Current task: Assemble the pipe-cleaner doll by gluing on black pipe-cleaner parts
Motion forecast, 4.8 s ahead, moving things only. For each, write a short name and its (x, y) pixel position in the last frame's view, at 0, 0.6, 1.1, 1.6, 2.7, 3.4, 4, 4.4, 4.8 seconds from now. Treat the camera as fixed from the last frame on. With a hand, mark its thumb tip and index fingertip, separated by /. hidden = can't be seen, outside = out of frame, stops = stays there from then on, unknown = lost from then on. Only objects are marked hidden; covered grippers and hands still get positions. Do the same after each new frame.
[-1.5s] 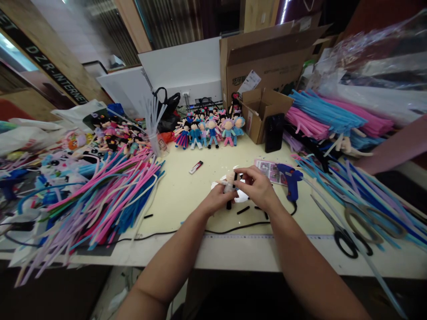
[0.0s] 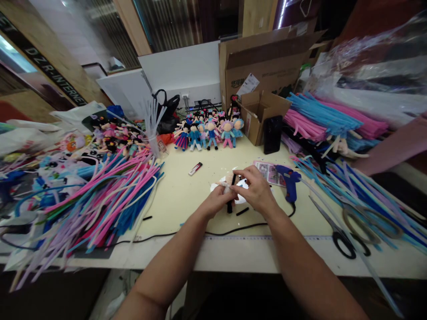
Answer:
pipe-cleaner doll with black legs: (229, 190) (229, 190) (229, 190) (229, 190) (218, 178) (169, 160) (188, 170) (205, 174) (219, 177)
large scissors with tan handles: (362, 220) (362, 220) (362, 220) (362, 220) (362, 220) (362, 220) (362, 220) (355, 213) (389, 210)
left hand: (239, 191)/(237, 199) (239, 192)/(237, 199) (239, 190)/(237, 197) (239, 193)/(237, 199) (219, 176)/(220, 171) (166, 160)/(166, 155) (185, 170)/(186, 165) (203, 174)/(203, 169) (219, 176)/(217, 171)
right hand: (233, 185)/(232, 172) (234, 184)/(233, 173) (233, 184)/(233, 168) (234, 184)/(232, 173) (246, 189)/(244, 192) (258, 218)/(258, 220) (347, 279)/(335, 269) (368, 224)/(366, 213) (392, 215)/(384, 200)

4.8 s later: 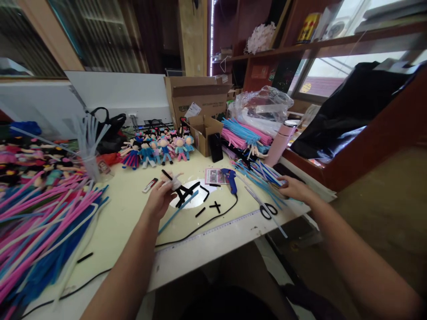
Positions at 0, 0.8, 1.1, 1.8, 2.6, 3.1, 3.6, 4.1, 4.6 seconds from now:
pipe-cleaner doll with black legs: (176, 185) (182, 189) (184, 188) stops
large scissors with tan handles: (279, 184) (193, 223) (190, 220) (191, 214) (191, 212) stops
left hand: (175, 183)/(174, 181) (181, 190)/(174, 186) (180, 192)/(176, 184) (172, 182)/(181, 183) (177, 187)/(179, 184) (175, 186)/(180, 183) (178, 191)/(178, 186) stops
right hand: (280, 186)/(276, 179) (185, 234)/(182, 218) (182, 229)/(183, 216) (184, 223)/(185, 211) (183, 218)/(185, 208) (185, 214)/(185, 209) stops

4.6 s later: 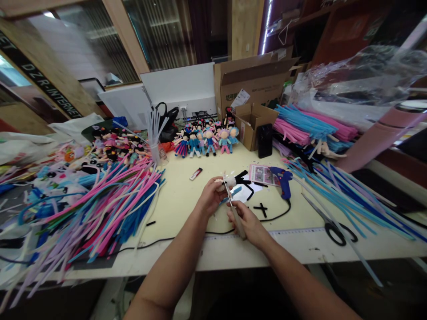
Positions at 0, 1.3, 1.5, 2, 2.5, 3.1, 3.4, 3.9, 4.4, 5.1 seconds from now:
pipe-cleaner doll with black legs: (231, 181) (230, 181) (230, 181) (215, 176) (219, 179) (225, 187) (230, 195) (227, 191) (233, 197) (234, 197)
large scissors with tan handles: (234, 210) (234, 212) (233, 212) (259, 205) (277, 211) (283, 217) (278, 220) stops
left hand: (223, 183)/(222, 180) (223, 184)/(222, 180) (223, 184)/(222, 180) (206, 173)/(207, 173) (214, 177)/(214, 175) (222, 184)/(223, 179) (229, 189)/(233, 185) (227, 182)/(228, 183) (236, 187)/(238, 186) (236, 186)/(239, 186)
right hand: (228, 211)/(227, 207) (228, 210)/(227, 208) (228, 210)/(227, 209) (255, 206)/(256, 200) (281, 220)/(281, 207) (286, 217)/(285, 211) (249, 196)/(245, 189) (282, 197)/(282, 200) (240, 190)/(244, 183) (240, 190)/(241, 180)

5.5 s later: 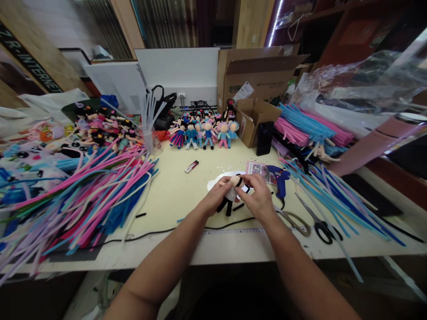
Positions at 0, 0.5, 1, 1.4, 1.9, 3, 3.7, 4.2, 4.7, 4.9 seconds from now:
pipe-cleaner doll with black legs: (231, 193) (229, 191) (224, 187) (224, 187) (222, 186) (225, 187) (220, 187) stops
large scissors with tan handles: (293, 221) (293, 221) (279, 213) (280, 214) (288, 216) (317, 219) stops
blue hot glue gun: (280, 177) (280, 177) (280, 177) (280, 177) (280, 177) (283, 176) (277, 162) (250, 171) stops
left hand: (234, 181)/(236, 182) (230, 177)/(236, 179) (230, 183)/(230, 178) (228, 181)/(227, 177) (227, 180)/(228, 177) (231, 186)/(232, 179) (228, 186)/(229, 185) (226, 184)/(228, 187) stops
right hand: (238, 187)/(239, 178) (237, 187)/(240, 172) (270, 199)/(273, 206) (275, 211)/(277, 202) (285, 216)/(286, 207) (275, 179)/(276, 176) (271, 166)/(267, 165) (245, 175)/(245, 180) (243, 178)/(243, 180) (243, 178)/(244, 181)

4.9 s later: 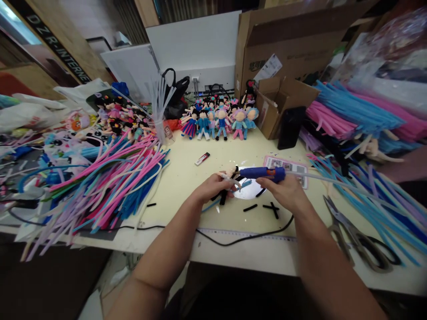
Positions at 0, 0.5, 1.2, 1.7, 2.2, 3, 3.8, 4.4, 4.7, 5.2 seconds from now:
blue hot glue gun: (265, 174) (264, 175) (263, 175) (266, 173) (268, 172) (272, 171) (274, 171) stops
right hand: (258, 178)/(258, 180) (257, 179)/(259, 181) (256, 179)/(258, 181) (258, 177)/(258, 177) (259, 177)/(261, 177) (262, 175)/(263, 177) (263, 175)/(263, 177) (263, 175)/(263, 178) (265, 175)/(266, 182) (267, 174)/(270, 186)

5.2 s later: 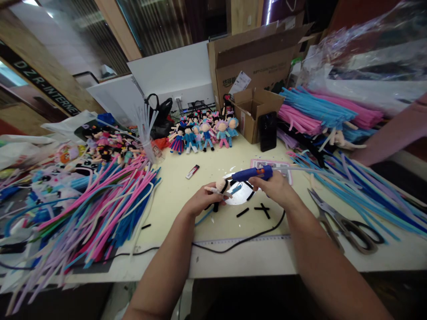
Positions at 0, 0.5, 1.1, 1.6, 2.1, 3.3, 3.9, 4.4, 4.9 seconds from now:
blue hot glue gun: (254, 173) (254, 174) (263, 167) (277, 173) hidden (280, 178) stops
short black pipe-cleaner piece: (265, 211) (265, 211) (265, 211) (265, 211) (265, 211) (260, 207) (233, 185) (225, 187) (238, 205)
left hand: (225, 198)/(227, 191) (224, 199)/(227, 191) (221, 189)/(225, 185) (221, 187)/(225, 183) (223, 189)/(228, 188) (225, 190)/(229, 188) (225, 188)/(226, 185) (227, 191)/(222, 183) (224, 188)/(219, 181)
right hand: (250, 178)/(255, 189) (248, 179)/(254, 189) (260, 169)/(257, 172) (273, 179)/(278, 173) unknown

